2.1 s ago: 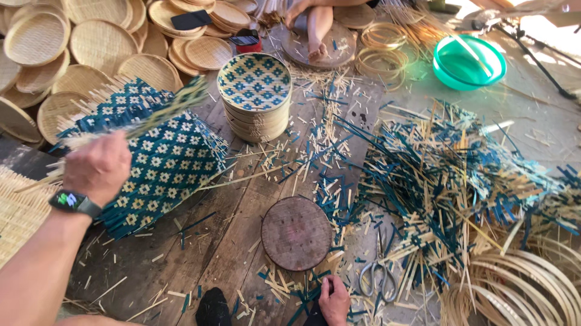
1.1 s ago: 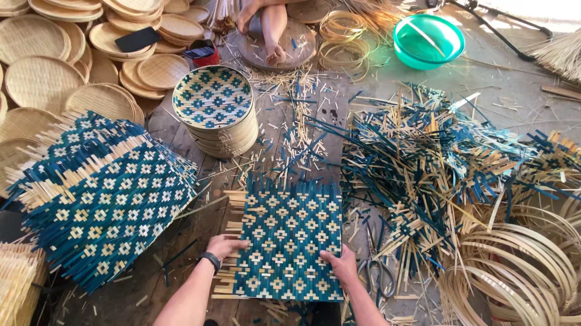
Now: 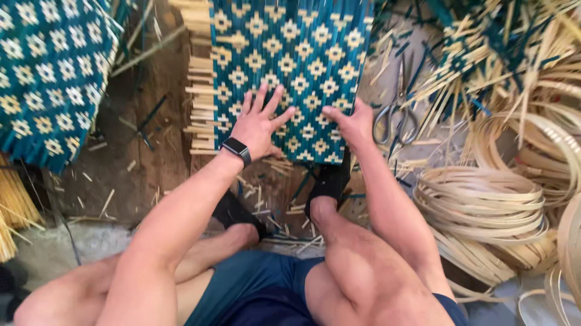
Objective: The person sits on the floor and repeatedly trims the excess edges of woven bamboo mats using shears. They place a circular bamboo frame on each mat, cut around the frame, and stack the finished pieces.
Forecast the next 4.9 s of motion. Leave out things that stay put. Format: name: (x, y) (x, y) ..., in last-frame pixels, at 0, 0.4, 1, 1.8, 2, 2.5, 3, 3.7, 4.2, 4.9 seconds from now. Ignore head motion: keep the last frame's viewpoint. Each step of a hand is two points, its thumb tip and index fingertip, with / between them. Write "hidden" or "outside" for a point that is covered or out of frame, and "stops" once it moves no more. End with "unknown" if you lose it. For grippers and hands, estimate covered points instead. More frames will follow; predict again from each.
teal and cream patterned woven bamboo mat: (283, 77) (280, 83) (288, 70) (299, 75) (310, 88) (317, 97) (320, 105) (314, 115) stops
thin circular bamboo hoop: hidden hidden hidden hidden hidden hidden hidden outside (391, 316) (345, 102)
left hand: (277, 156)/(294, 109) (276, 153)/(294, 109) (289, 159)/(305, 113) (292, 128)/(286, 93) (280, 119)/(270, 89) (261, 110)/(248, 87) (274, 95)/(260, 69) (503, 315)/(557, 268) (297, 149)/(301, 205) (200, 78)/(237, 103)
right hand: (325, 108)/(333, 100) (323, 109)/(331, 101) (455, 102)/(446, 110) outside outside (486, 275)/(489, 254) (418, 283)/(409, 266) outside (323, 253)/(313, 266) outside/(505, 56)

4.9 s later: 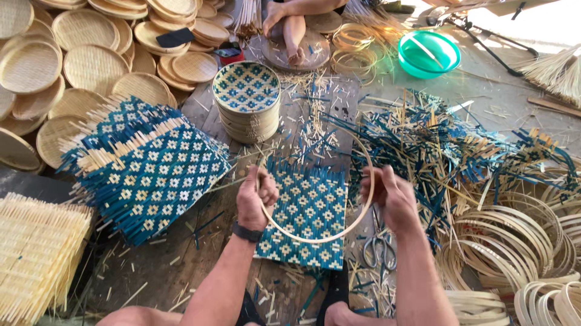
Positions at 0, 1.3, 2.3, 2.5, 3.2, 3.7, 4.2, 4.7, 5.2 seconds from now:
teal and cream patterned woven bamboo mat: (302, 216) (302, 216) (302, 216) (302, 216) (302, 216) (302, 216) (302, 216) (298, 216) (297, 201)
thin circular bamboo hoop: (315, 183) (312, 200) (299, 225) (295, 230) (297, 231) (294, 241) (298, 235) (296, 235) (299, 224)
left hand: (260, 170)/(272, 182) (254, 163)/(255, 184) (259, 210)/(260, 212) (259, 224)/(256, 219) (261, 230)/(258, 218) (258, 227)/(258, 227) (263, 229)/(260, 225) (272, 214)/(267, 209) (299, 193)/(298, 193)
right hand: (388, 167)/(364, 171) (382, 182)/(380, 205) (336, 232)/(338, 225) (332, 238)/(335, 229) (332, 237)/(332, 229) (330, 240)/(333, 239) (333, 237)/(335, 232) (301, 243)/(311, 219) (272, 266)/(276, 236)

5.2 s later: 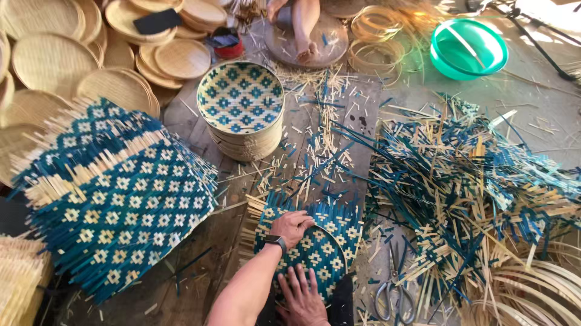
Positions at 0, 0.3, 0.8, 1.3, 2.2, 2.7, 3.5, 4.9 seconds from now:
teal and cream patterned woven bamboo mat: (310, 249) (307, 251) (313, 254) (311, 261) (306, 268) (306, 263) (307, 267) (329, 256)
thin circular bamboo hoop: (309, 260) (308, 264) (309, 266) (306, 272) (303, 270) (309, 266) (312, 263) (343, 234)
left hand: (311, 221)/(309, 218) (311, 219)/(309, 216) (314, 222)/(312, 219) (313, 223)/(315, 219) (314, 222)/(306, 224) (318, 222)/(312, 222) (304, 209)/(301, 199) (340, 244)/(330, 220)
right hand: (275, 309)/(281, 274) (276, 309)/(280, 276) (279, 293)/(280, 276) (313, 252)/(317, 236) (329, 235)/(326, 232) (338, 234)/(340, 239) (312, 215)/(312, 215) (462, 325)/(461, 318)

